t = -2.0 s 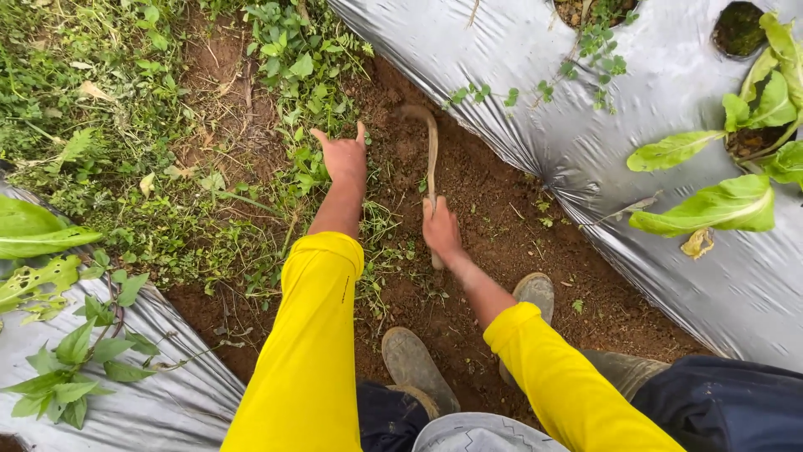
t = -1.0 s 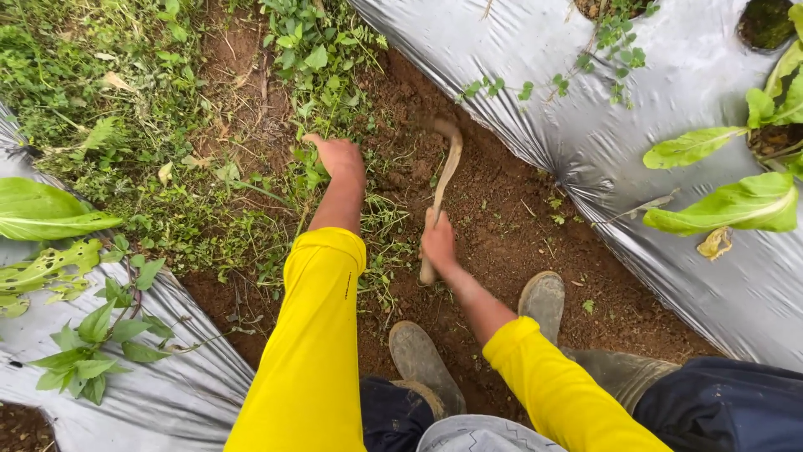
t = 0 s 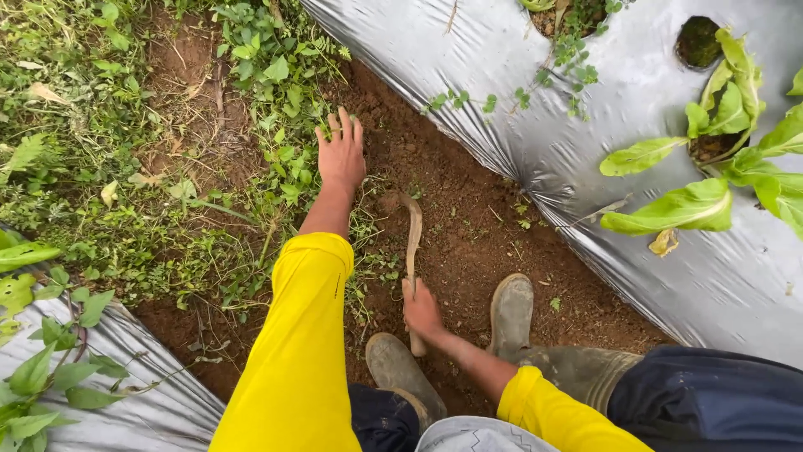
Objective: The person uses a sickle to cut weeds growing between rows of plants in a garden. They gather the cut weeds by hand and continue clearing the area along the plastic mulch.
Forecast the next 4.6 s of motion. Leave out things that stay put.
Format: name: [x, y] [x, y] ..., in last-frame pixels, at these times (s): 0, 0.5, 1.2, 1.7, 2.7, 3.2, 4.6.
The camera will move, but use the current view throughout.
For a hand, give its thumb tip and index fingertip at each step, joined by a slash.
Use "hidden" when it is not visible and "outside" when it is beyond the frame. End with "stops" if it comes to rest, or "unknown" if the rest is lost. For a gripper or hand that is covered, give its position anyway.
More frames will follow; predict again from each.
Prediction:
sickle with wooden handle: [412, 254] [397, 128] [416, 222] [391, 150] [387, 198] [410, 128] [398, 143]
left hand: [358, 155]/[352, 121] [344, 157]/[337, 139] [323, 173]/[326, 168] [314, 175]/[317, 179] [302, 191]/[300, 190] [315, 190]/[312, 190] [347, 189]/[323, 169]
right hand: [404, 280]/[403, 295] [393, 161]/[402, 169] [407, 254]/[411, 266] [386, 180]/[392, 185] [389, 225]/[400, 234] [428, 165]/[433, 149] [406, 186]/[414, 185]

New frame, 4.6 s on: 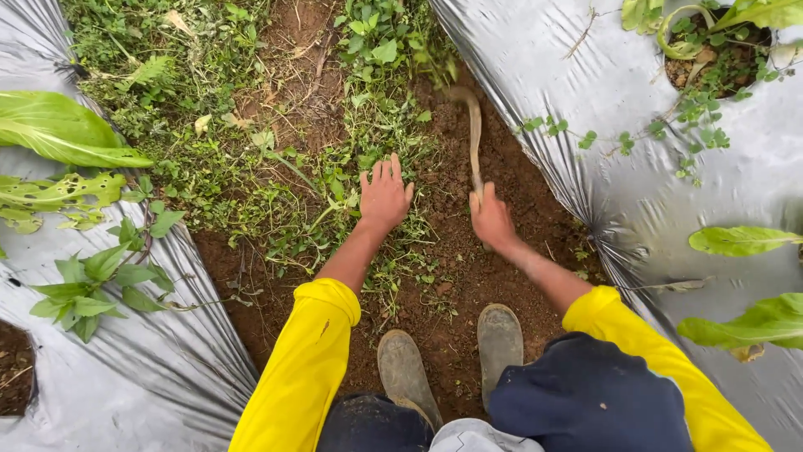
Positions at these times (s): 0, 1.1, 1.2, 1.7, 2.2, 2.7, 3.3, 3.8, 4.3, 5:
sickle with wooden handle: [474, 153] [458, 118] [458, 141] [459, 157] [459, 139] [459, 222] [474, 155] [474, 193] [485, 141] [475, 176]
left hand: [411, 184]/[394, 157] [407, 194]/[397, 180] [406, 193]/[396, 180] [406, 193]/[397, 179] [407, 194]/[395, 179] [426, 182]/[414, 143] [420, 187]/[408, 162] [423, 186]/[403, 166] [417, 189]/[397, 176] [373, 183]/[367, 186]
right hand: [468, 197]/[476, 199] [454, 157]/[460, 159] [450, 185]/[458, 187] [453, 197]/[460, 201] [454, 178]/[461, 182] [464, 263]/[471, 255] [472, 199]/[479, 199] [471, 232]/[475, 236] [475, 184]/[480, 187] [468, 219]/[474, 220]

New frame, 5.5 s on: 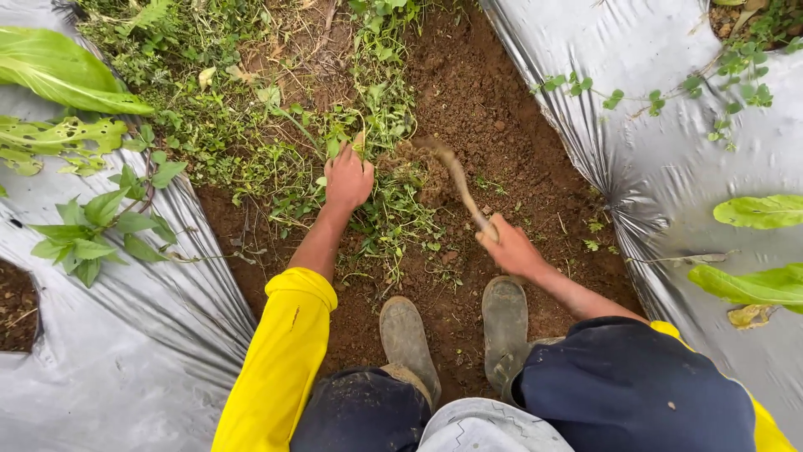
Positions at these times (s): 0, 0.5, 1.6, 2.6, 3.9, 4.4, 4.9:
sickle with wooden handle: [467, 198] [445, 198] [487, 158] [463, 219] [485, 227] [524, 205] [465, 212]
bunch of cut weeds: [374, 176] [382, 188] [410, 179] [409, 194] [423, 202] [437, 222] [432, 244]
left hand: [366, 162]/[360, 159] [365, 182]/[364, 174] [424, 203]/[412, 169] [412, 234]/[410, 209] [434, 235]/[412, 189] [434, 254]/[428, 207] [411, 265]/[424, 225]
right hand: [481, 237]/[486, 237] [454, 228]/[459, 233] [494, 204]/[496, 204] [464, 240]/[471, 236] [510, 272]/[515, 268] [524, 251]/[535, 248] [490, 250]/[493, 248]

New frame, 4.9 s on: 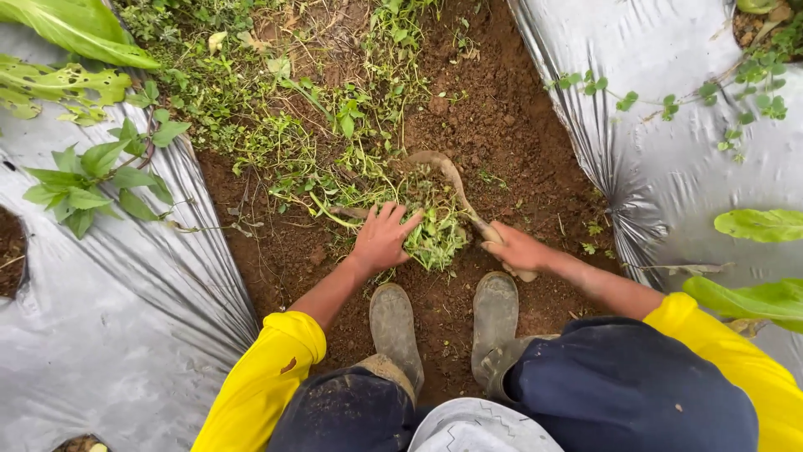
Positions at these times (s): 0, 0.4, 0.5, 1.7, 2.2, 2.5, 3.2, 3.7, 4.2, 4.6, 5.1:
sickle with wooden handle: [465, 203] [491, 123] [453, 201] [443, 208] [383, 180] [370, 123] [300, 66] [254, 189] [243, 182] [243, 196] [246, 202]
bunch of cut weeds: [430, 234] [431, 236] [431, 233] [423, 233] [416, 246] [405, 239] stops
left hand: [407, 252]/[424, 213] [405, 251]/[420, 209] [402, 249]/[416, 209] [404, 262]/[401, 230] [391, 277]/[381, 239] [348, 266]/[334, 234] [149, 255]/[135, 233] [137, 250]/[98, 226] stops
right hand: [487, 243]/[491, 242] [490, 197]/[489, 201] [486, 220]/[486, 223] [479, 242]/[484, 234] [406, 203]/[417, 204] [389, 162]/[396, 168] [324, 101]/[328, 96] [257, 214]/[271, 204] [252, 216]/[257, 202] [252, 229]/[257, 212] [256, 243]/[265, 229]

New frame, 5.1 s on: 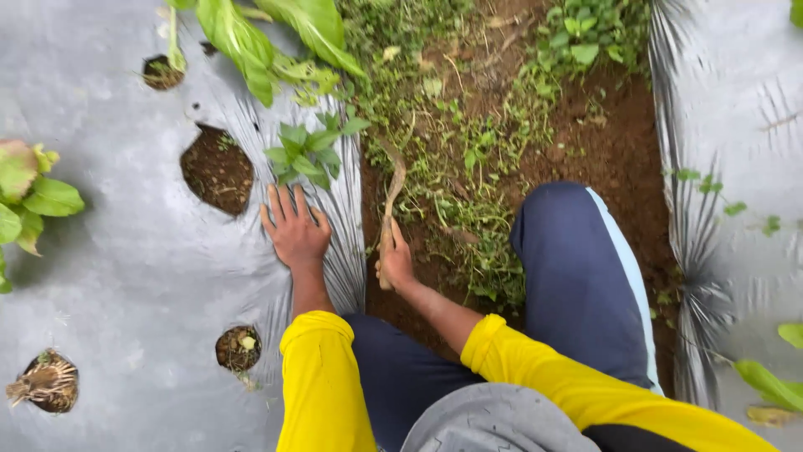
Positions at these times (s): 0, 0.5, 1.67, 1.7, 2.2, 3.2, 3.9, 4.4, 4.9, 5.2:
sickle with wooden handle: [390, 203] [380, 199] [388, 213] [391, 214] [392, 197] [405, 242] [389, 212] [392, 208] [382, 199] [384, 210]
right hand: [391, 238]/[395, 227] [380, 216]/[383, 205] [390, 235]/[393, 225] [390, 231]/[394, 220] [392, 222]/[397, 212] [404, 277]/[411, 255] [388, 233]/[393, 220] [387, 228]/[394, 215] [384, 209]/[386, 199] [388, 223]/[388, 211]

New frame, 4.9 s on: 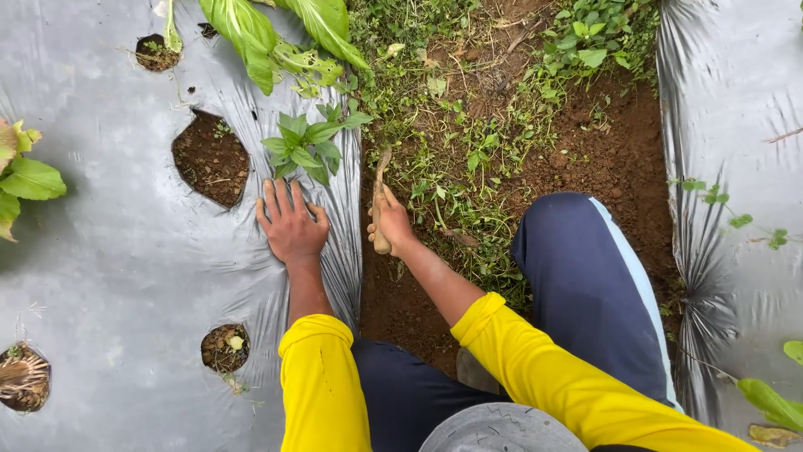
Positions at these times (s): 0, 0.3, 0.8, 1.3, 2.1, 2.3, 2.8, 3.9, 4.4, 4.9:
sickle with wooden handle: [379, 183] [381, 195] [372, 190] [377, 189] [390, 239] [426, 224] [391, 221] [424, 192] [421, 199] [413, 181]
right hand: [381, 194]/[383, 184] [384, 208]/[385, 197] [375, 200]/[378, 190] [380, 212]/[381, 199] [398, 257]/[395, 241] [427, 248]/[427, 231] [398, 245]/[388, 237] [416, 210]/[420, 211] [410, 220]/[413, 223] [404, 202]/[408, 203]

